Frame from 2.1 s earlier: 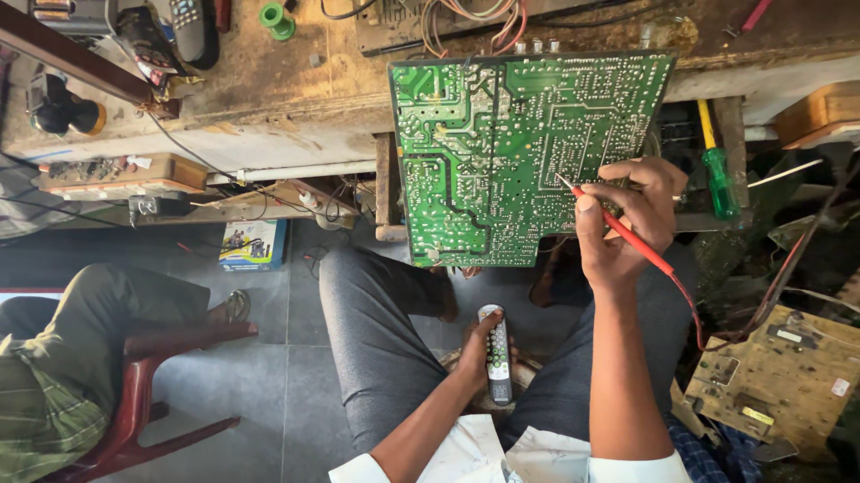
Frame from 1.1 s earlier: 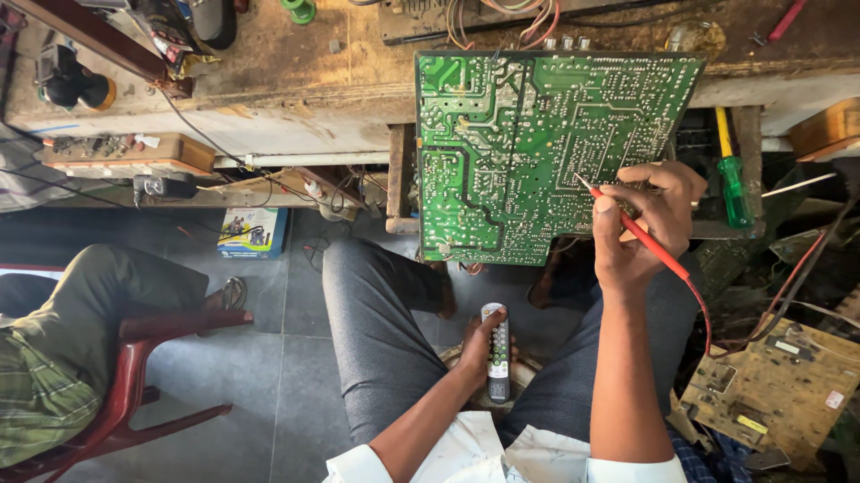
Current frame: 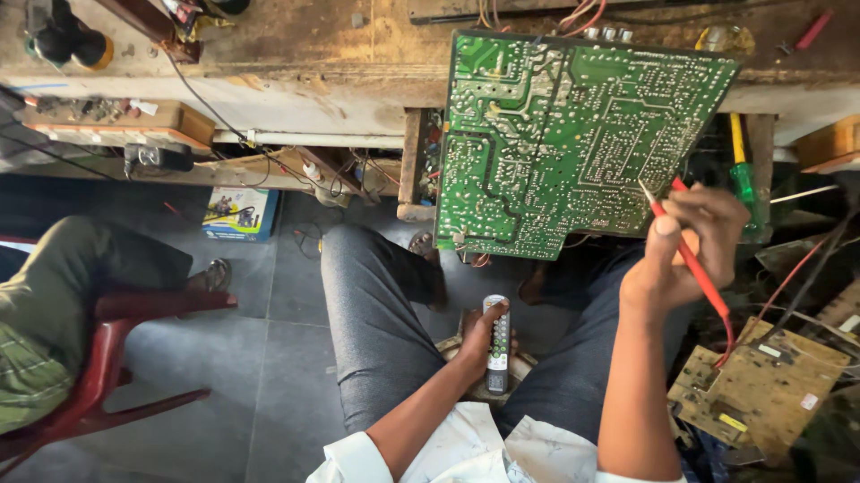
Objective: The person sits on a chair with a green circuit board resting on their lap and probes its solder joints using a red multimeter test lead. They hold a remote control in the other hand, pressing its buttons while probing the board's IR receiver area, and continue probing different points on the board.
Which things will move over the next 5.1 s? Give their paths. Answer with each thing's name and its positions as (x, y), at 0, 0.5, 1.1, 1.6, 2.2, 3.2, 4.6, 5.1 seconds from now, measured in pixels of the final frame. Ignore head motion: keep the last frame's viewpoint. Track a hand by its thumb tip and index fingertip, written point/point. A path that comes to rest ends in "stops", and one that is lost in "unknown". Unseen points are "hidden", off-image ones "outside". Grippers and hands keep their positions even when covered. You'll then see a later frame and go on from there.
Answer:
grey remote control: (497, 345) (498, 342) (493, 336) (493, 336) (490, 332) (482, 318) (495, 316) (494, 317)
red multimeter test probe: (689, 259) (580, 339) (527, 355) (523, 353) (526, 353) (517, 334) (529, 326) (536, 335)
left hand: (504, 302)/(503, 315) (501, 300)/(504, 309) (495, 296)/(499, 302) (494, 294)/(499, 302) (492, 294)/(500, 301) (483, 274)/(490, 285) (480, 275)/(497, 286) (482, 278)/(493, 280)
right hand: (662, 218)/(667, 204) (562, 305)/(560, 286) (490, 366)/(495, 332) (490, 365)/(489, 328) (490, 362)/(494, 322) (482, 351)/(480, 313) (497, 326)/(490, 316) (496, 321)/(492, 313)

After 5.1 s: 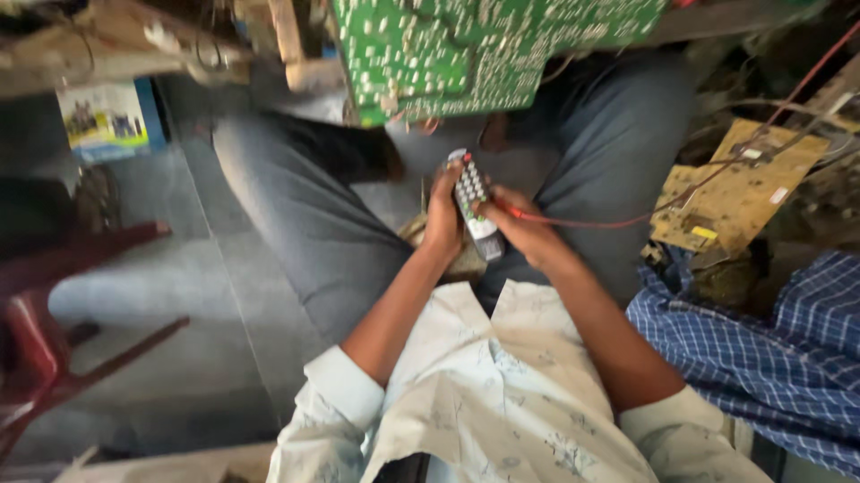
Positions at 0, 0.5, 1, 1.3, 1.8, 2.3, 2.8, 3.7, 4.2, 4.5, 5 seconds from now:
red multimeter test probe: (517, 212) (500, 204) (495, 206) (499, 207) (501, 206) (506, 202) stops

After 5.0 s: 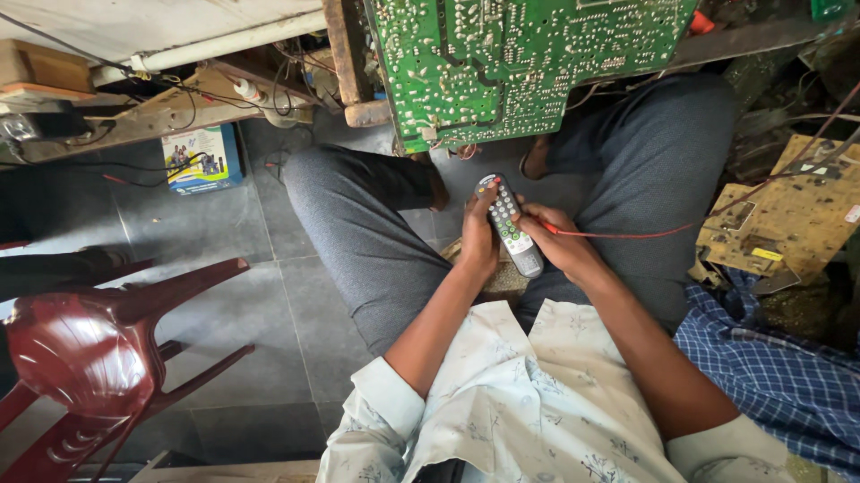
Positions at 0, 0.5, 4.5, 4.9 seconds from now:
grey remote control: (508, 225) (503, 229) hidden outside
red multimeter test probe: (547, 225) (544, 230) outside outside
left hand: (492, 187)/(502, 188) (482, 190)/(498, 192) (504, 259)/(509, 245) (533, 259)/(537, 249)
right hand: (516, 220)/(507, 220) (511, 227)/(505, 231) outside outside

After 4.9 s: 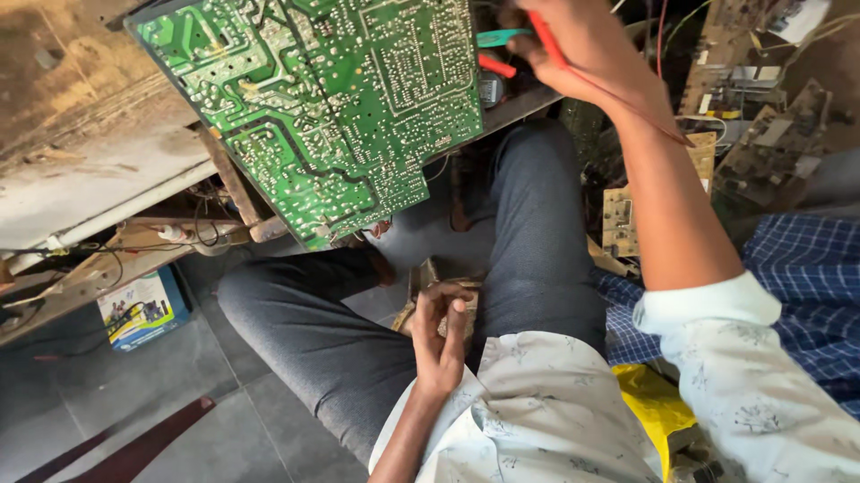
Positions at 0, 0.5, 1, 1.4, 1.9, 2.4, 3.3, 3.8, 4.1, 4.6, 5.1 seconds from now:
red multimeter test probe: (546, 38) (731, 91) (643, 205) (693, 89) (603, 192) (516, 291) (528, 196) (478, 217) (524, 193) (540, 185) (553, 155)
green toothbrush: (508, 36) (608, 35) (525, 275) (485, 290) (470, 292) (441, 291) (469, 163) (423, 209) (480, 160) (505, 135) (522, 90)
left hand: (459, 303)/(461, 294) (475, 289)/(480, 288) (511, 305)/(511, 260) (462, 274)/(476, 276) (453, 270)/(467, 271) (432, 275)/(437, 270) (361, 236)/(375, 222) (362, 226)/(380, 223) stops
right hand: (521, 45)/(517, 20) (707, 40)/(700, 27) (599, 224)/(589, 211) (648, 84)/(666, 68) (681, 159)/(684, 160) (479, 305)/(471, 280) (481, 199)/(494, 183) (459, 210)/(464, 204) (478, 200)/(482, 207) (494, 180)/(495, 184) (503, 149)/(502, 155)

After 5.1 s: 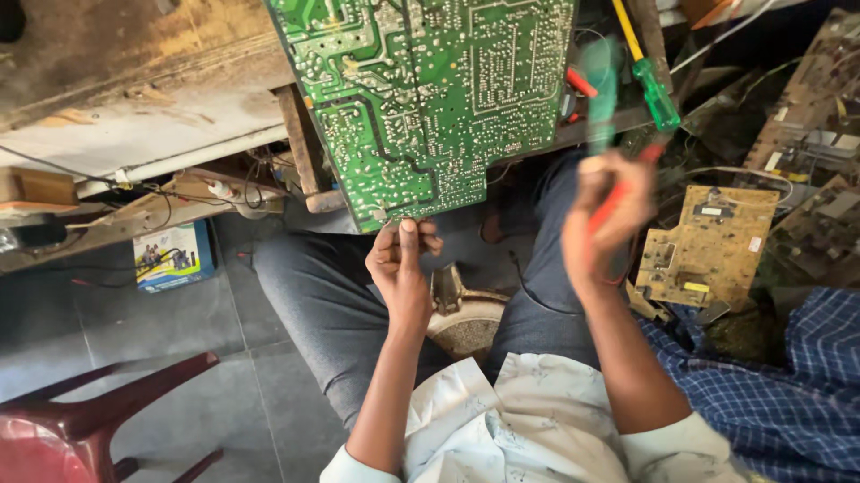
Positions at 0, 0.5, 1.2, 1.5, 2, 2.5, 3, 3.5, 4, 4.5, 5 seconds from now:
red multimeter test probe: (618, 192) (557, 182) (617, 159) (658, 125) (573, 112) (616, 99) (604, 87) (475, 132) (434, 156) (422, 169) (558, 95)
green toothbrush: (599, 121) (500, 149) (583, 74) (646, 27) (514, 63) outside outside (401, 64) (356, 123) (336, 159) (479, 16)
right hand: (567, 176)/(565, 181) (542, 169)/(545, 165) (593, 129)/(592, 132) (622, 88)/(627, 86) (558, 93)/(555, 92) (599, 62)/(599, 64) (548, 68)/(545, 65) (444, 113)/(441, 106) (422, 144)/(414, 140) (397, 164)/(397, 152) (489, 93)/(499, 80)

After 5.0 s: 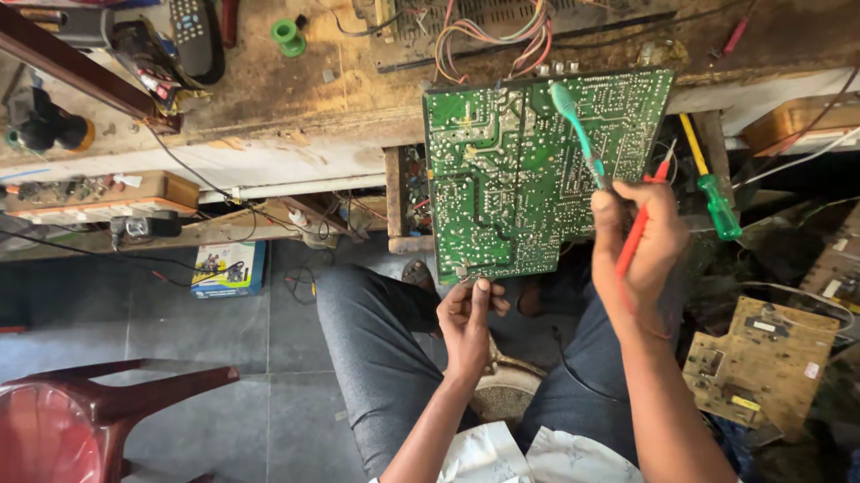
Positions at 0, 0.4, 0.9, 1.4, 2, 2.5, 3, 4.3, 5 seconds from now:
red multimeter test probe: (642, 215) (590, 217) (594, 177) (574, 210) (613, 262) (614, 273) (622, 298) (521, 318) (576, 295)
green toothbrush: (586, 145) (515, 167) (508, 130) (497, 198) (521, 251) (536, 248) (563, 251) (458, 292) (518, 251)
left hand: (483, 283)/(495, 287) (482, 283)/(493, 286) (483, 283)/(493, 286) (484, 284)/(494, 287) (485, 284)/(494, 284) (489, 291)/(493, 289) (463, 293)/(475, 289) (436, 291)/(459, 293) (436, 293)/(459, 293)
right hand: (583, 201)/(593, 193) (538, 206)/(548, 197) (541, 167)/(553, 157) (541, 216)/(540, 207) (569, 266)/(566, 251) (570, 263)/(579, 253) (587, 280)/(592, 276) (505, 306)/(510, 301) (543, 277)/(551, 272)

